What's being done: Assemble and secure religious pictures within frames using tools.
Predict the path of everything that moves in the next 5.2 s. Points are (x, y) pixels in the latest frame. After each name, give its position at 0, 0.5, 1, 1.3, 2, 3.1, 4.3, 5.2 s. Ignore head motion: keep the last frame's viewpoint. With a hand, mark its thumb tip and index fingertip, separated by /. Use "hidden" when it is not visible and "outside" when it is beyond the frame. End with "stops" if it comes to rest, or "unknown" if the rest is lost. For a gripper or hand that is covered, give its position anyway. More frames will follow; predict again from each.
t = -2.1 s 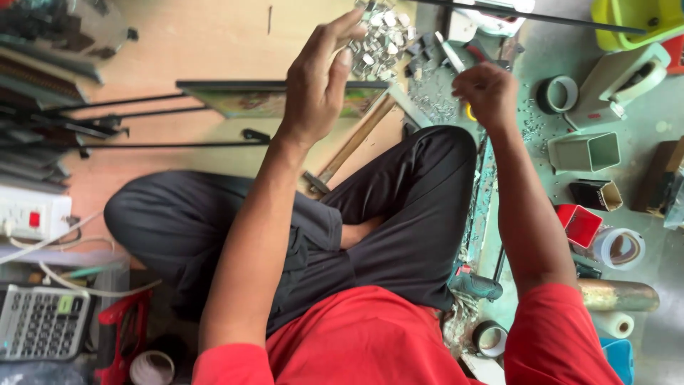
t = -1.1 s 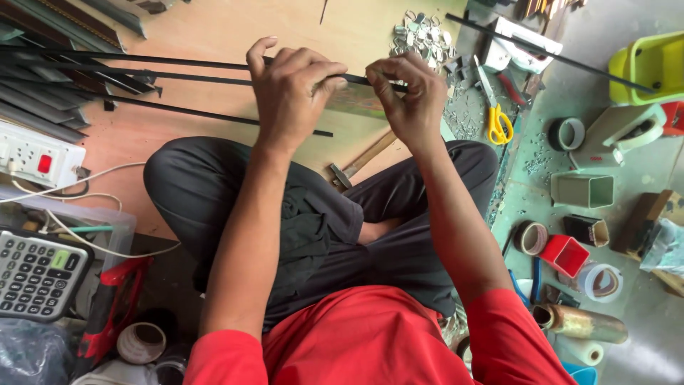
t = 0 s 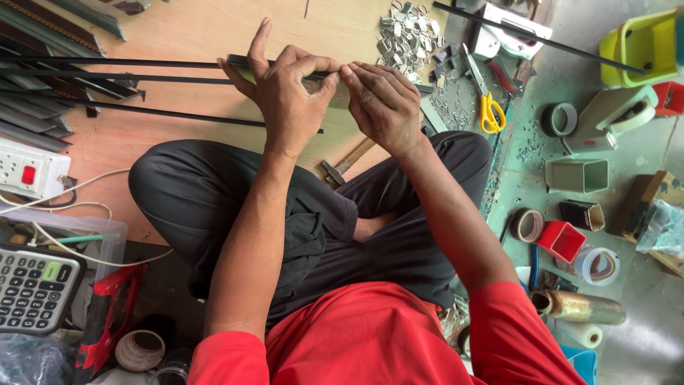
colourful religious picture panel: (315, 83) (342, 86) (342, 86) (338, 84) (336, 83) (331, 71) (340, 80) (338, 84)
wooden-handled hammer: (353, 157) (360, 155) (441, 101) (403, 92) (388, 87) (380, 175) stops
long black frame edging strip: (540, 38) (540, 38) (540, 38) (540, 38) (540, 38) (561, 35) (550, 63) (462, 81)
left hand: (340, 75)/(336, 71) (342, 75)/(340, 73) (345, 74)/(341, 75) (344, 74)/(338, 72) (319, 74)/(332, 72) (270, 65)/(256, 51) (273, 51)/(284, 38) (278, 49)/(272, 33)
right hand: (351, 86)/(343, 67) (377, 142)/(364, 134) (441, 148)/(453, 107) (432, 128)/(440, 92) (429, 120)/(423, 84) (472, 20)/(478, 5) (390, 71)/(393, 52) (429, 79)/(424, 64)

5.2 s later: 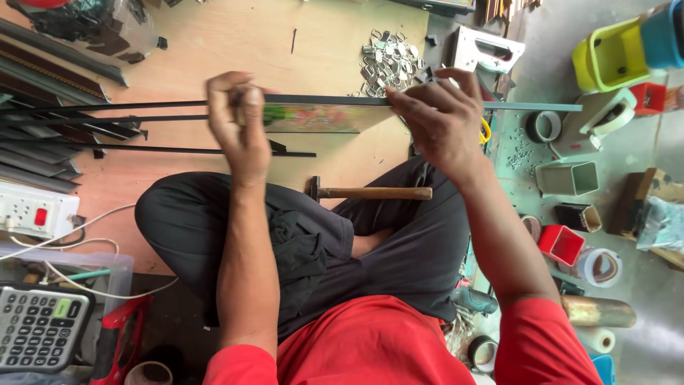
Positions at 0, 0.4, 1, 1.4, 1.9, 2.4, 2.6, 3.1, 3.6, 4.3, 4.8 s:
colourful religious picture panel: (310, 115) (326, 118) (313, 115) (314, 115) (310, 116) (316, 117) (314, 117) stops
yellow-handled scissors: (483, 128) (483, 128) (478, 108) (473, 119) (455, 134) (461, 139) (455, 135) (491, 153) (417, 197) (436, 105) (422, 88)
long black frame edging strip: (422, 103) (433, 107) (442, 105) (441, 104) (431, 102) (436, 103) (435, 103) (438, 102) (462, 95) (518, 82) (561, 72)
left hand: (253, 90)/(247, 77) (287, 91)/(286, 63) (406, 110)/(411, 102) (400, 107)/(402, 98) (401, 106)/(404, 95) (405, 106)/(408, 97) (404, 104)/(407, 97) (399, 106)/(402, 97) (400, 92)/(404, 89) (384, 71)/(406, 48) (356, 89)/(395, 52)
right hand: (392, 103)/(385, 91) (390, 106)/(379, 97) (486, 117)/(493, 108) (480, 146)/(482, 135) (460, 166)/(462, 158) (462, 168)/(462, 157) (467, 163)/(469, 156) (493, 171)/(487, 167) (421, 239)/(401, 214) (427, 136)/(438, 127) (403, 108)/(405, 82)

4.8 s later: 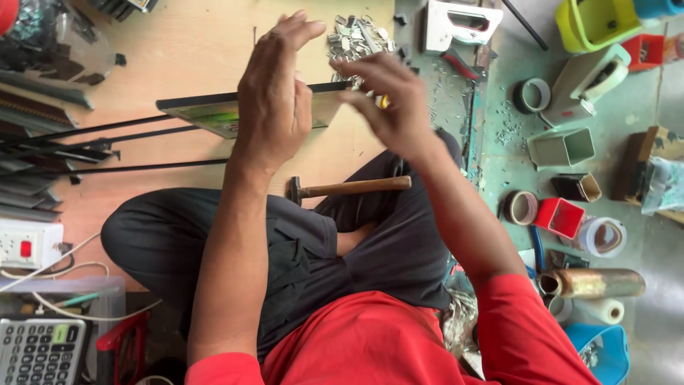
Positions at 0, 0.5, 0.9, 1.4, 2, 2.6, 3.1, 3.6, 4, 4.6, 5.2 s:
colourful religious picture panel: (240, 111) (276, 109) (275, 103) (274, 103) (275, 102) (273, 108) (263, 102) (270, 105) (276, 105) (269, 106) (274, 110)
left hand: (286, 71)/(314, 26) (272, 100)/(275, 87) (283, 84)/(277, 79) (271, 106)/(268, 90) (281, 85)/(276, 78) (278, 96)/(270, 86) (281, 94)/(274, 84) (285, 92)/(278, 92) (285, 93)/(273, 85) (286, 93)/(275, 87) (288, 98)/(279, 97)
right hand: (345, 87)/(341, 58) (354, 88)/(352, 71) (425, 119)/(432, 102) (443, 99)/(448, 98) (469, 84)/(466, 80) (301, 79)/(307, 70) (281, 82)/(288, 75) (286, 92)/(277, 84) (289, 100)/(292, 91) (281, 87)/(286, 77) (301, 99)/(282, 89)

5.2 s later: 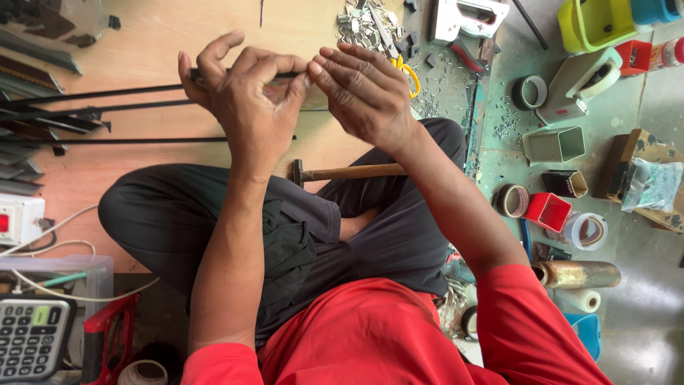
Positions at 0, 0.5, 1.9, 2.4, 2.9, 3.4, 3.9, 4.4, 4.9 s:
colourful religious picture panel: (299, 89) (305, 87) (306, 86) (294, 87) (304, 66) (301, 68) (303, 79) (295, 81) (310, 77)
wooden-handled hammer: (353, 172) (365, 166) (409, 88) (377, 166) (348, 146) stops
long black frame edging strip: (531, 24) (531, 24) (531, 24) (531, 24) outside outside outside (465, 29) (315, 30)
left hand: (312, 78)/(304, 75) (317, 73)/(308, 77) (296, 70)/(304, 63) (349, 83)/(337, 64) (220, 54)/(208, 51) (206, 46)/(214, 53) (203, 56)/(212, 58) (200, 60)/(207, 65) (188, 48)/(200, 30)
right hand: (329, 78)/(314, 66) (355, 174)/(345, 157) (427, 108)/(423, 73) (373, 169)/(363, 152) outside outside (424, 60)/(417, 39) (389, 59)/(385, 47) (223, 70)/(211, 43)

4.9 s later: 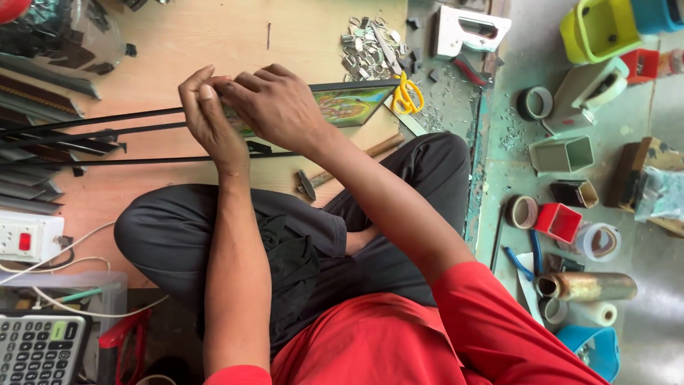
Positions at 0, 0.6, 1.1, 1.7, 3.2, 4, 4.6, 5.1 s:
colourful religious picture panel: (315, 108) (292, 116) (312, 118) (328, 111) (297, 108) (290, 112) (293, 113) (305, 110)
long black frame edging strip: (315, 88) (291, 100) (323, 104) (363, 95) (298, 95) (296, 98) (300, 99) (314, 97)
left hand: (201, 87)/(211, 69) (217, 89)/(218, 94) (250, 92)/(249, 74) (322, 110)/(321, 97) (306, 98)/(302, 95) (308, 101)/(302, 99) (303, 97)/(300, 102) (309, 100)/(306, 101)
right hand: (233, 105)/(222, 81) (363, 95)/(356, 84) (366, 100)/(360, 85) (444, 128)/(453, 110) (316, 91)/(315, 84) (308, 95)/(312, 88) (317, 104)/(296, 89) (348, 167)/(335, 149)

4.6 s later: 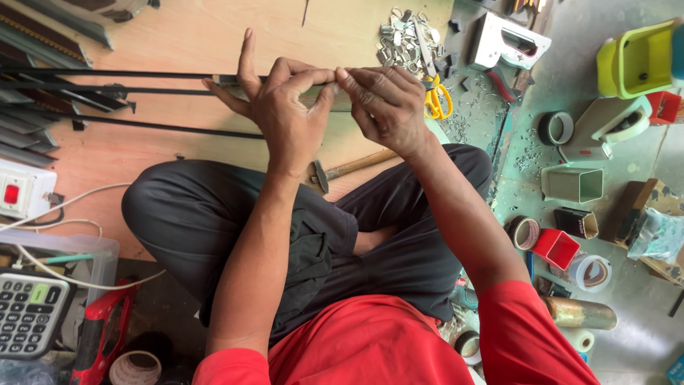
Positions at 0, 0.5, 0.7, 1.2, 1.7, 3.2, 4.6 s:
colourful religious picture panel: (326, 94) (338, 93) (340, 95) (341, 94) (333, 96) (329, 86) outside
wooden-handled hammer: (361, 164) (361, 164) (364, 165) (438, 125) (422, 99) (379, 164) (362, 121)
long black frame edging strip: (342, 80) (354, 82) (358, 83) (358, 84) (351, 82) (348, 79) hidden
left hand: (337, 79)/(333, 83) (343, 83)/(341, 83) (339, 82)/(340, 83) (341, 81)/(340, 85) (337, 83)/(335, 85) (306, 87)/(298, 82) (234, 22)/(218, 2)
right hand: (353, 88)/(337, 69) (363, 158)/(354, 138) (374, 163)/(367, 155) (441, 162)/(454, 122) (442, 134)/(448, 99) (390, 147)/(404, 128) outside

